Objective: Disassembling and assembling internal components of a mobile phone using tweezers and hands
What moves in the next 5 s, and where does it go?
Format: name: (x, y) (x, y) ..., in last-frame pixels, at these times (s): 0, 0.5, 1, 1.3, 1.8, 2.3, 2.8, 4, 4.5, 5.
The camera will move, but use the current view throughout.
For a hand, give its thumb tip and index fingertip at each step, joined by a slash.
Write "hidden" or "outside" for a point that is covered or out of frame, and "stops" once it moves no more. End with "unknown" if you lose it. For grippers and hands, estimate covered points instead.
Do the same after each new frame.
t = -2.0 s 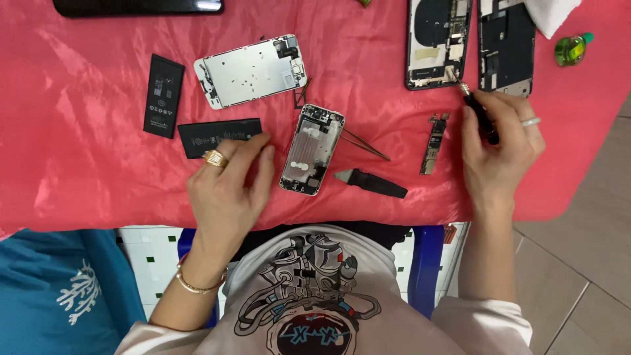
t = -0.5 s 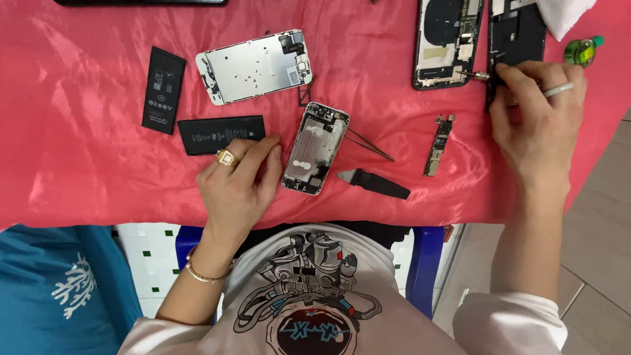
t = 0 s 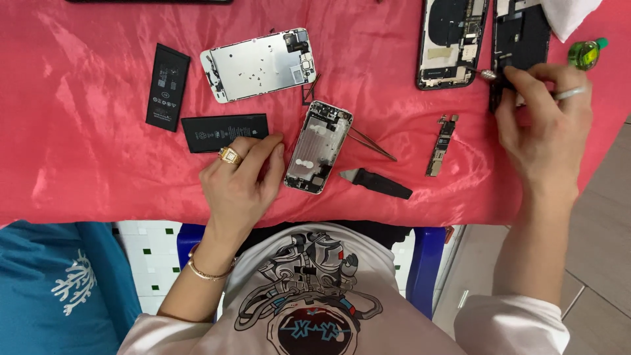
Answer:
black precision screwdriver: (513, 82) (564, 32) (476, 1) (461, 8) (455, 2) (454, 22) stops
metal tweezers: (373, 145) (373, 145) (373, 145) (373, 145) (373, 145) (373, 145) (369, 140) (360, 118) (364, 119) (375, 120)
left hand: (277, 142)/(279, 135) (278, 142)/(279, 135) (277, 144)/(278, 136) (277, 146)/(278, 137) (280, 149)/(282, 139) (280, 148)/(280, 142) (290, 150)/(291, 143) (292, 134)/(295, 119) (288, 133)/(293, 120) (285, 133)/(293, 121)
right hand: (513, 87)/(509, 69) (538, 39)/(552, 18) (482, 5)/outside (460, 12)/outside (458, 13)/outside (458, 12)/outside (378, 150)/(382, 139) (348, 110)/(351, 112) (351, 110)/(354, 112) (362, 110)/(363, 113)

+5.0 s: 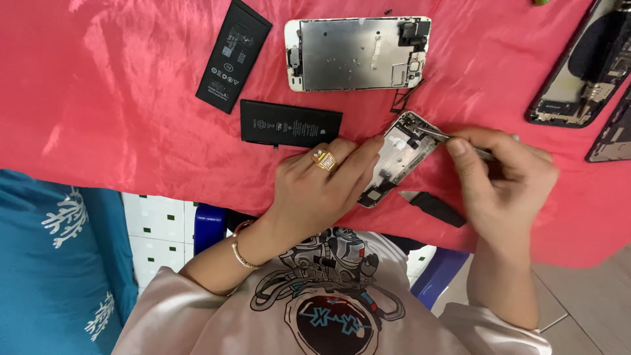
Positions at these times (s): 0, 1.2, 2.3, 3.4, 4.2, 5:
metal tweezers: (456, 144) (501, 134) (443, 148) (444, 147) (451, 145) (477, 168)
silver phone rear housing: (397, 159) (399, 163) (404, 162) (397, 162) (398, 162) (403, 173)
left hand: (367, 152)/(380, 140) (371, 157)/(381, 144) (388, 153)/(389, 142) (376, 153)/(379, 139) (377, 151)/(382, 139) (386, 170)/(389, 150)
right hand: (455, 136)/(454, 140) (504, 133)/(503, 138) (447, 149)/(455, 145) (439, 144)/(448, 141) (445, 138)/(451, 137) (480, 176)/(488, 168)

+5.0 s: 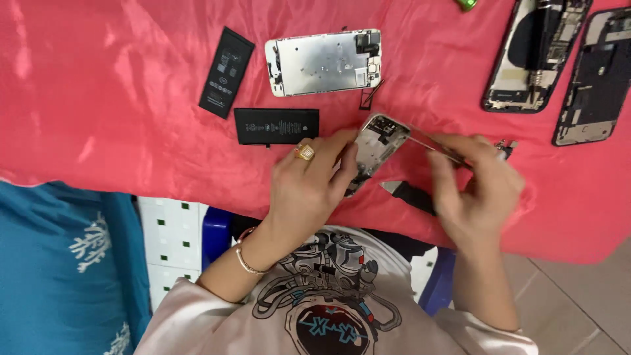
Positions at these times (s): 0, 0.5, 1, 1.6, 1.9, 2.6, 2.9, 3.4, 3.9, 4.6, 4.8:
metal tweezers: (439, 148) (532, 269) (580, 321) outside outside outside outside outside outside outside outside
silver phone rear housing: (371, 154) (461, 292) outside outside outside outside outside outside outside stops
left hand: (351, 147)/(349, 128) (429, 271)/(443, 189) outside/(545, 295) outside/(536, 346) outside/(527, 341) outside/(533, 336) outside/(525, 340) outside outside/(479, 333) outside/(468, 335) outside/(462, 327)
right hand: (438, 151)/(443, 143) (529, 277)/(529, 233) (567, 311)/(570, 273) (589, 336)/(597, 344) (511, 308)/(541, 311) (516, 338)/(547, 335) outside outside outside (532, 346)/(533, 328) (534, 333)/(530, 321)

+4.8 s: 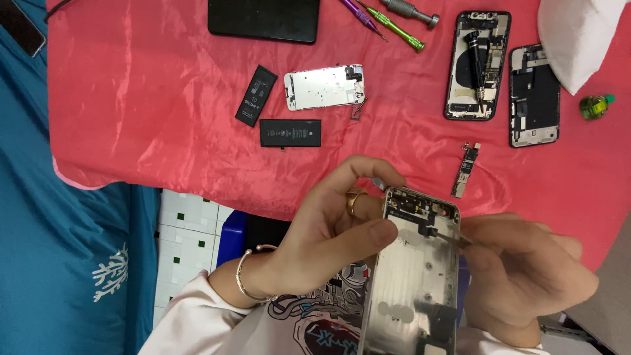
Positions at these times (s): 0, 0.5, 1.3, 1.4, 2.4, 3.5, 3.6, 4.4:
black precision screwdriver: (476, 69) (476, 69) (476, 69) (476, 69) (476, 69) (476, 69) (476, 69) (532, 70)
metal tweezers: (463, 243) (460, 235) (443, 222) (442, 222) (507, 175) (416, 157) stops
silver phone rear housing: (412, 278) (412, 273) (403, 275) (403, 274) (400, 259) (368, 198) stops
left hand: (393, 226)/(399, 188) (390, 221)/(398, 183) (400, 240)/(412, 192) (401, 239)/(412, 193) (382, 225)/(393, 184) (353, 172)/(358, 147) (353, 172)/(359, 148) (350, 174)/(354, 146)
right hand: (474, 236)/(473, 231) (472, 229)/(469, 227) (435, 222)/(462, 213) (436, 224)/(457, 208) (518, 181)/(509, 178) (515, 78)/(505, 56) (473, 54)/(494, 53) (535, 70)/(538, 83)

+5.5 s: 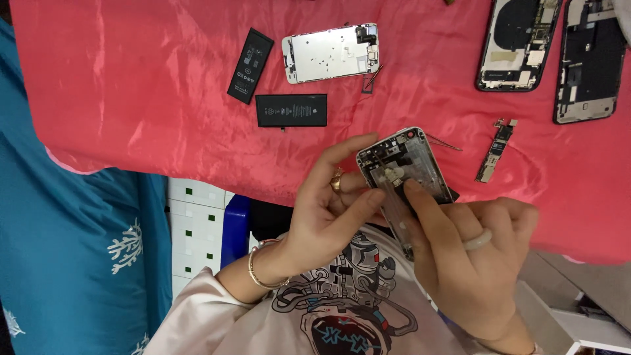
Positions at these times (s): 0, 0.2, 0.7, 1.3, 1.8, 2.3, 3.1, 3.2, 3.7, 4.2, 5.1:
black precision screwdriver: (412, 200) (411, 199) (409, 197) (398, 195) (397, 196) (396, 194) (396, 195) (395, 195) (398, 200) (393, 187) (399, 192)
silver phone rear housing: (406, 187) (407, 186) (404, 184) (396, 183) (396, 184) (394, 183) (395, 182) (395, 182) (394, 175) stops
left hand: (378, 195)/(371, 139) (378, 194)/(371, 137) (377, 193)/(368, 136) (368, 190)/(360, 138) (370, 190)/(361, 138) (369, 190)/(358, 140) (371, 191)/(360, 141) (371, 189)/(361, 140) (371, 192)/(363, 145) (369, 181)/(363, 138) (368, 189)/(358, 143)
right hand: (404, 216)/(414, 186) (405, 215)/(413, 183) (403, 208)/(412, 179) (392, 196)/(399, 168) (397, 198)/(400, 171) (390, 195)/(396, 174) (388, 193)/(395, 174) (386, 190)/(395, 177) (386, 185)/(393, 181) (381, 179)/(393, 166) (397, 190)/(407, 182)

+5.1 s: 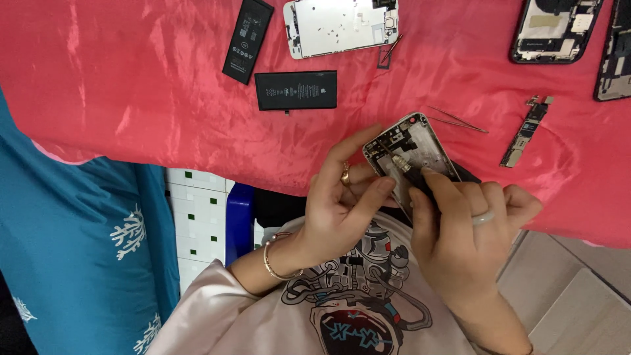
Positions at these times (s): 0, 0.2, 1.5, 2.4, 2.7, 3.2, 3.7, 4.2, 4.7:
black precision screwdriver: (421, 185) (419, 186) (412, 191) (397, 190) (399, 188) (397, 185) (396, 180) (400, 174) (403, 177)
silver phone rear housing: (416, 171) (417, 171) (417, 172) (413, 171) (412, 173) (415, 172) (412, 166) (412, 158) (414, 159)
left hand: (388, 185)/(376, 132) (388, 184)/(376, 133) (384, 184)/(373, 133) (376, 177)/(362, 132) (373, 181)/(357, 136) (376, 181)/(360, 135) (378, 176)/(360, 133) (382, 169)/(364, 127) (384, 172)/(369, 131)
right hand: (420, 183)/(430, 174) (417, 186)/(430, 174) (404, 191)/(417, 175) (389, 201)/(410, 177) (388, 198)/(414, 175) (409, 196)/(406, 178) (398, 176)/(409, 173) (392, 173)/(410, 161) (397, 174)/(413, 163)

